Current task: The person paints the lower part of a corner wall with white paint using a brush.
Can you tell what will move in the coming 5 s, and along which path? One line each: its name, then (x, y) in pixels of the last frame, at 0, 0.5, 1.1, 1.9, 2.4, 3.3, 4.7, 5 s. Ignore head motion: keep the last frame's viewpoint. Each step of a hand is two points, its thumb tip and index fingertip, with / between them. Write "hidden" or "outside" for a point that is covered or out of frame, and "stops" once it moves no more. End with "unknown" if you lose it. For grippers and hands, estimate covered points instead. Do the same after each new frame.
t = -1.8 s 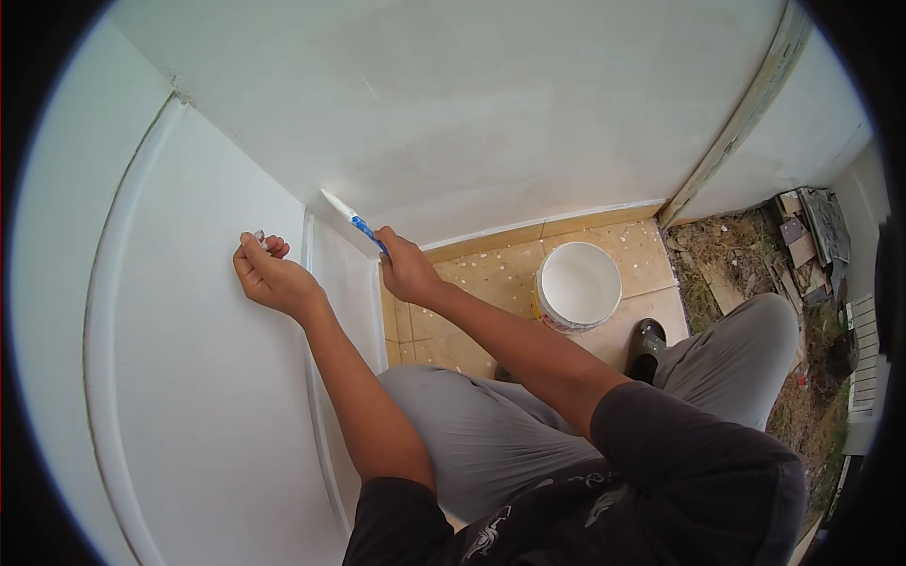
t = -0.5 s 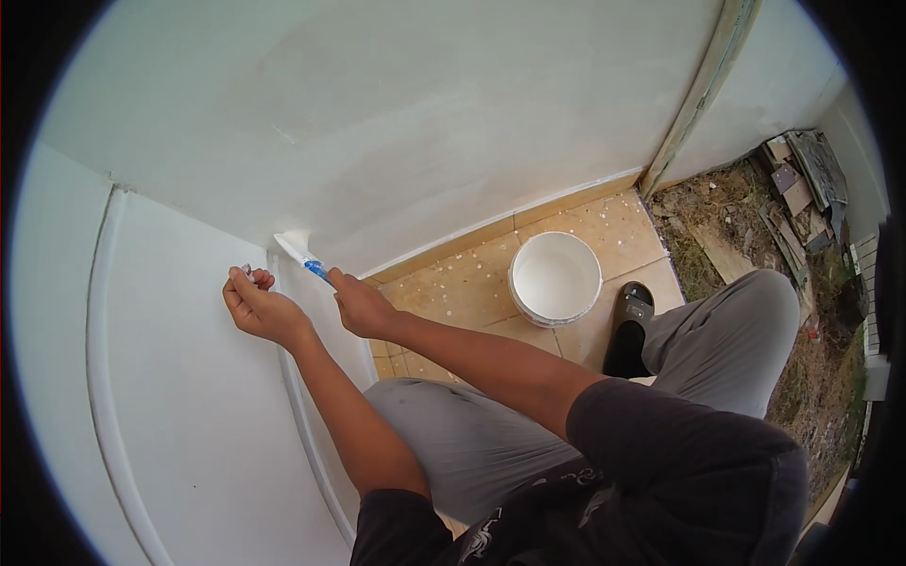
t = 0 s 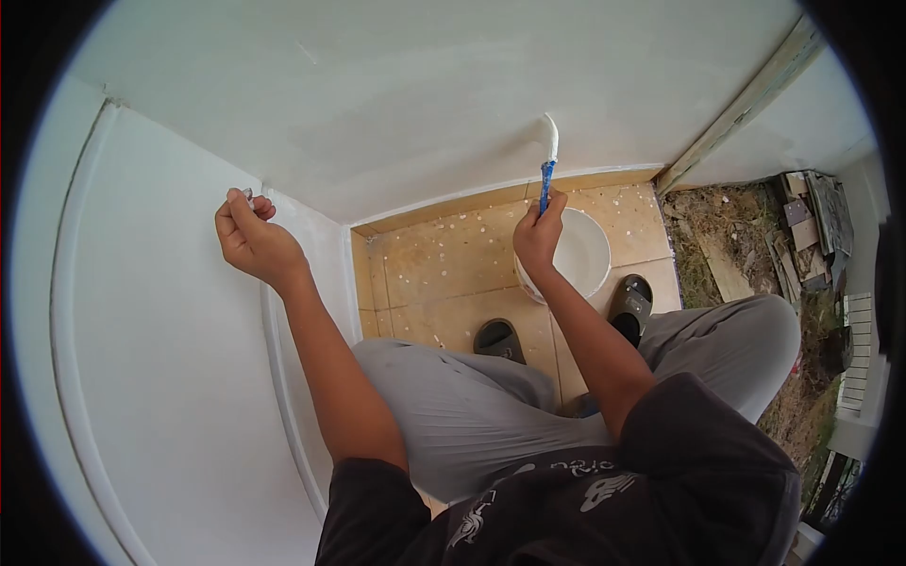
blue-handled paintbrush: (549, 164) (367, 205) (362, 198) (602, 203) (567, 265) (611, 236) (708, 169) (737, 158)
small paint-stained scrap: (248, 197) (250, 186) (250, 189) (288, 190) (306, 175) hidden hidden hidden
left hand: (229, 194)/(253, 197) (233, 181)/(257, 185) (231, 184)/(254, 186) (310, 163)/(304, 173) (333, 151)/(324, 161) (335, 148)/(324, 166) (346, 148)/(329, 162) (348, 148)/(332, 164)
right hand: (535, 205)/(543, 192) (377, 254)/(375, 229) (391, 227)/(389, 214) (636, 205)/(627, 200) (567, 258)/(573, 249) (647, 232)/(639, 224) (767, 209)/(758, 175) (794, 209)/(786, 171)

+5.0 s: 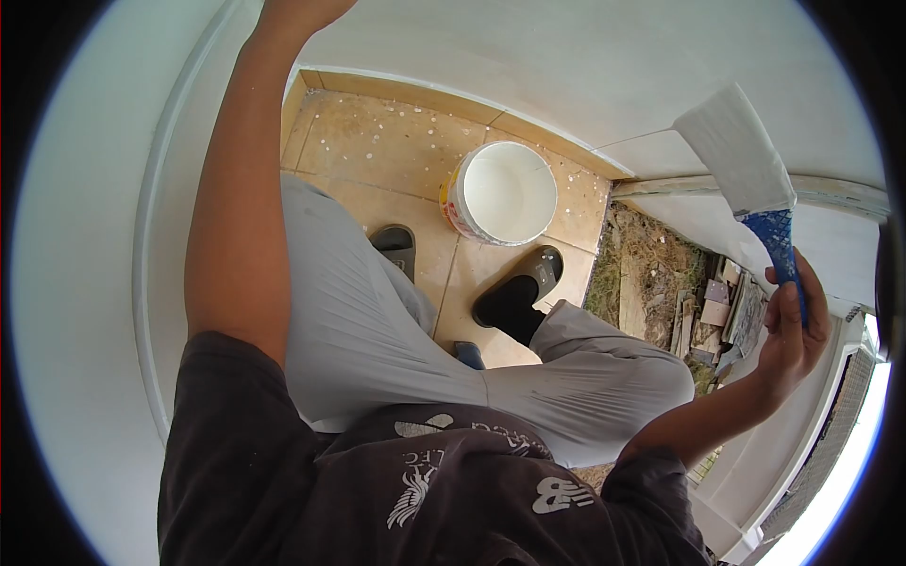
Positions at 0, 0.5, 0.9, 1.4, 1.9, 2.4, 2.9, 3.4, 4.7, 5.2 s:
blue-handled paintbrush: (762, 209) (780, 219) (833, 247) (566, 202) (571, 223) (585, 235) (572, 226) (551, 227) (557, 226) (538, 168)
right hand: (789, 282)/(794, 251) (800, 296)/(804, 260) (826, 330)/(833, 295) (602, 230)/(600, 215) (599, 243)/(595, 232) (615, 249)/(610, 240) (607, 246)/(597, 238) (574, 253)/(562, 243) (571, 255)/(558, 245) (538, 208)/(536, 192)

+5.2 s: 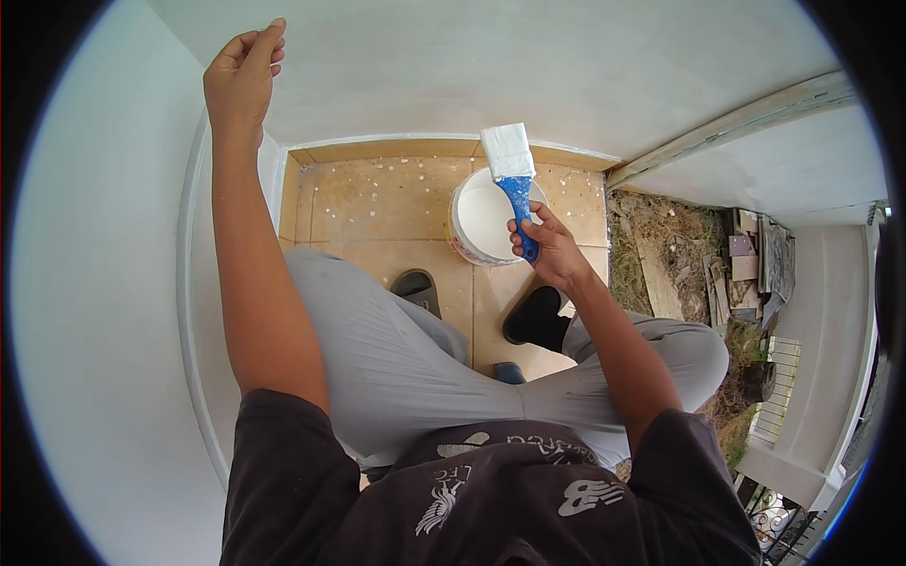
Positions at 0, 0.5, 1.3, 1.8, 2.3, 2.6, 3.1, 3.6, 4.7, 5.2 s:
blue-handled paintbrush: (514, 184) (445, 130) (370, 132) (514, 143) (366, 122) (380, 116) (482, 126) (288, 132) (400, 140) (290, 157)
small paint-stained scrap: hidden hidden (227, 57) (241, 45) (258, 32) (244, 41) hidden hidden (247, 50) (261, 28)
left hand: (281, 24)/(278, 39) (261, 29)/(262, 43) (243, 47)/(246, 61) (255, 36)/(257, 53) (273, 22)/(275, 40) (256, 32)/(259, 49) (223, 40)/(230, 53) (214, 49)/(221, 64) (243, 36)/(247, 52) (266, 29)/(268, 46)
right hand: (524, 220)/(519, 207) (416, 162)/(429, 154) (366, 168)/(372, 158) (469, 160)/(488, 157) (361, 167)/(367, 150) (393, 155)/(396, 141) (454, 159)/(468, 148) (286, 174)/(290, 158) (376, 174)/(389, 164) (303, 194)/(302, 177)

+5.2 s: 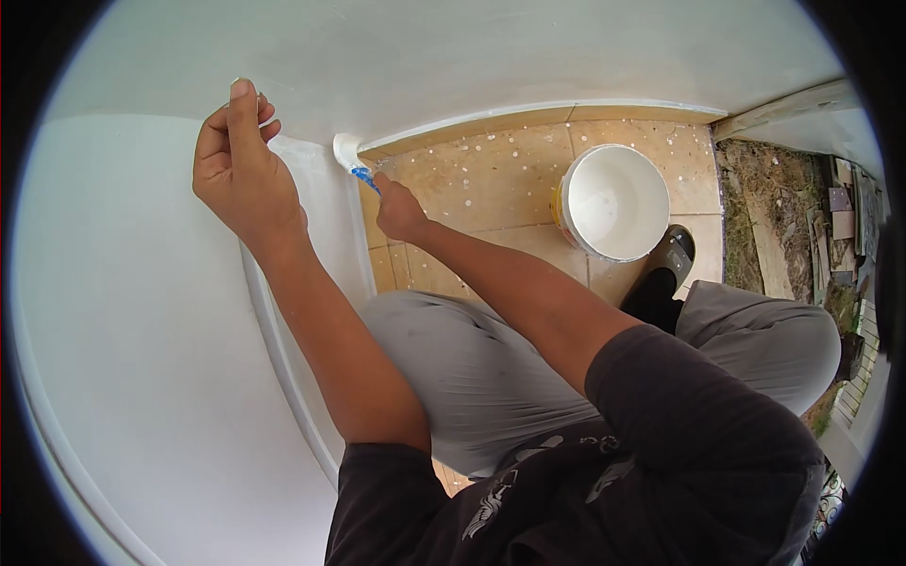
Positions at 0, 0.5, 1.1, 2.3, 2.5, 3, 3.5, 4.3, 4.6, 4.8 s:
blue-handled paintbrush: (358, 168) (435, 135) (573, 109) (708, 128) (684, 109) (450, 130) (706, 111) (467, 121) (420, 136) (507, 97)
small paint-stained scrap: (235, 85) (251, 61) (253, 75) (285, 45) (306, 32) (312, 27) (235, 69) (210, 105) (204, 116) (200, 123)
left hand: (242, 85)/(261, 100) (261, 62)/(277, 81) (273, 49)/(291, 73) (298, 31)/(315, 63) (328, 10)/(340, 47) (338, 3)/(348, 55) (249, 45)/(272, 77) (178, 102)/(215, 99) (173, 116)/(207, 108) (169, 121)/(204, 111)
right hand: (385, 205)/(379, 187) (452, 175)/(454, 161) (530, 141)/(552, 131) (702, 158)/(705, 149) (670, 141)/(677, 134) (490, 181)/(479, 152) (711, 152)/(712, 138) (477, 169)/(480, 151) (456, 172)/(453, 157) (546, 137)/(538, 121)

